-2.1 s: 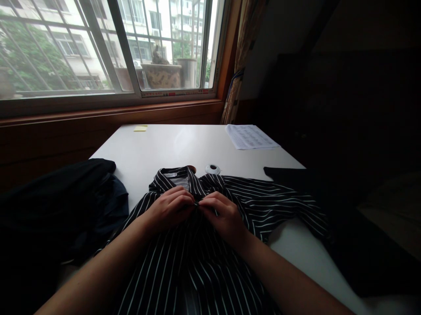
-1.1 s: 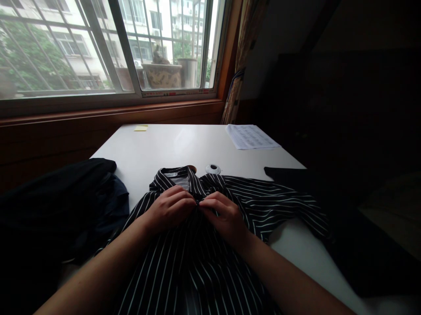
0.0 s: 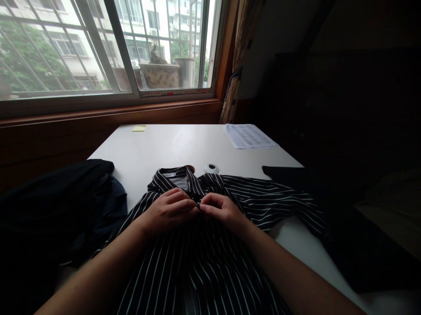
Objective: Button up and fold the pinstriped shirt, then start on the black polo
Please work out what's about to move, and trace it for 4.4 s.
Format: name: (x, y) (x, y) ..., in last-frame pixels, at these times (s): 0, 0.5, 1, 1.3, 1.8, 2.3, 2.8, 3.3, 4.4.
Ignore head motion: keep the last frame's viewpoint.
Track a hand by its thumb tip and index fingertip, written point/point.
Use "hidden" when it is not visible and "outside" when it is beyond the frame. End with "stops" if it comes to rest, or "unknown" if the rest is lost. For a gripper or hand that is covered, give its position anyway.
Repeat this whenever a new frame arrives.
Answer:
left hand: (193, 214)/(198, 213) (193, 213)/(197, 213) (192, 213)/(197, 212) (192, 212)/(196, 212) (193, 213)/(198, 213) (192, 214)/(197, 214) (185, 203)/(193, 200) (184, 195)/(190, 195) (181, 187)/(182, 190)
right hand: (201, 208)/(201, 209) (201, 208)/(202, 209) (201, 208)/(202, 209) (201, 208)/(202, 209) (202, 208)/(202, 209) (202, 207)/(202, 209) (200, 205)/(201, 205) (193, 220)/(198, 215) (196, 234)/(202, 238)

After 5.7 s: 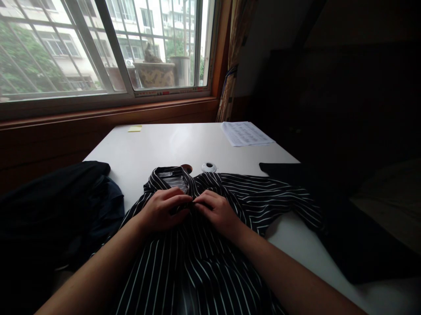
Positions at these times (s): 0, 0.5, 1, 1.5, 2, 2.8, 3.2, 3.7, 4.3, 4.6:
left hand: (186, 209)/(193, 202) (189, 206)/(193, 200) (189, 204)/(192, 200) (189, 205)/(191, 201) (175, 191)/(182, 190) (161, 175)/(162, 172) (158, 174)/(159, 170) (169, 180)/(168, 168) (172, 186)/(171, 171) (171, 185)/(168, 177)
right hand: (196, 206)/(193, 206) (198, 202)/(196, 205) (198, 202)/(196, 204) (198, 202)/(196, 205) (201, 205)/(197, 205) (196, 214)/(184, 205) (191, 226)/(179, 220) (191, 233)/(180, 230) (193, 241)/(184, 244) (187, 235)/(192, 235)

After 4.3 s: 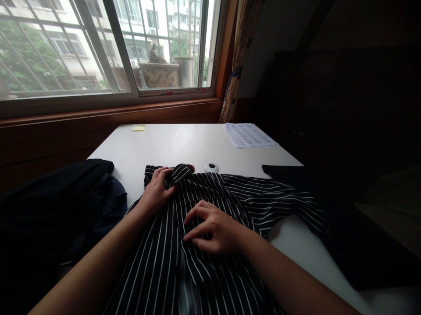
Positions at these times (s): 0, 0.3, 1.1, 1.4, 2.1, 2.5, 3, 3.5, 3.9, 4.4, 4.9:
left hand: (174, 186)/(174, 171) (174, 184)/(171, 177) (175, 193)/(181, 185) (170, 197)/(174, 197) (175, 223)/(183, 219) (175, 225)/(185, 220) (174, 224)/(183, 220) (174, 221)/(180, 220) stops
right hand: (195, 241)/(186, 244) (190, 235)/(194, 235) (190, 238)/(192, 237) (193, 230)/(195, 230) (185, 239)/(191, 234) (188, 230)/(190, 233) (188, 230)/(191, 232) (177, 249)/(186, 231) (186, 236)/(190, 235) (188, 231)/(191, 232) (190, 220)/(184, 219)

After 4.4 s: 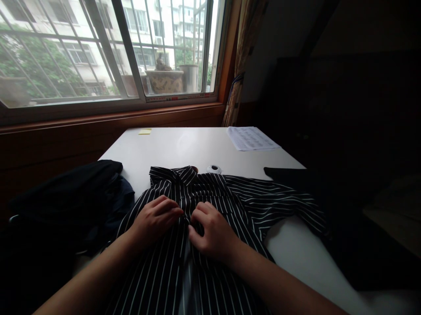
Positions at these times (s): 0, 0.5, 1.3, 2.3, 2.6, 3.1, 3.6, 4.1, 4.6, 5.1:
left hand: (179, 214)/(183, 213) (179, 215)/(184, 214) (182, 224)/(186, 223) (183, 221)/(183, 222) (183, 220)/(183, 222) (182, 221)/(185, 220) (182, 219)/(186, 214) (182, 218)/(188, 210) (183, 219)/(186, 216) (180, 220)/(184, 218)
right hand: (191, 227)/(194, 228) (193, 217)/(188, 216) (194, 212)/(193, 215) (192, 213)/(191, 216) (191, 213)/(189, 217) (193, 211)/(190, 218) (193, 213)/(188, 217) (191, 216)/(186, 215) (189, 219)/(186, 216) (189, 219)/(185, 216)

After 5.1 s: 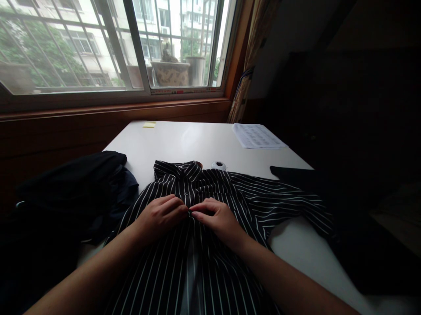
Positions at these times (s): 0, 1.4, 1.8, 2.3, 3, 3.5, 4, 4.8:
left hand: (185, 215)/(188, 213) (182, 216)/(187, 214) (183, 217)/(188, 215) (180, 217)/(187, 216) (170, 205)/(182, 201) (173, 222)/(187, 223) (174, 222)/(189, 222) (171, 215)/(185, 215)
right hand: (193, 214)/(190, 211) (194, 213)/(191, 210) (193, 214)/(189, 212) (193, 215)/(189, 213) (185, 235)/(189, 203) stops

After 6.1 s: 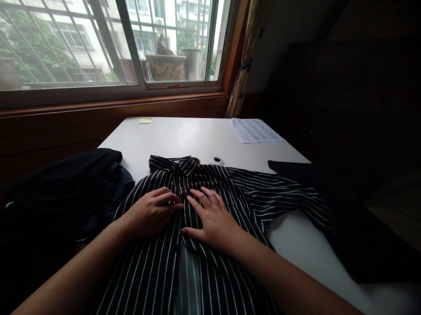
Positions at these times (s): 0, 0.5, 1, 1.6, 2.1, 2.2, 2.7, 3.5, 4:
left hand: (169, 211)/(185, 209) (170, 216)/(185, 219) (168, 211)/(182, 214) (169, 205)/(183, 204) (168, 210)/(184, 211) (168, 211)/(183, 211) (168, 212)/(181, 214) (169, 214)/(183, 216) (169, 207)/(183, 209)

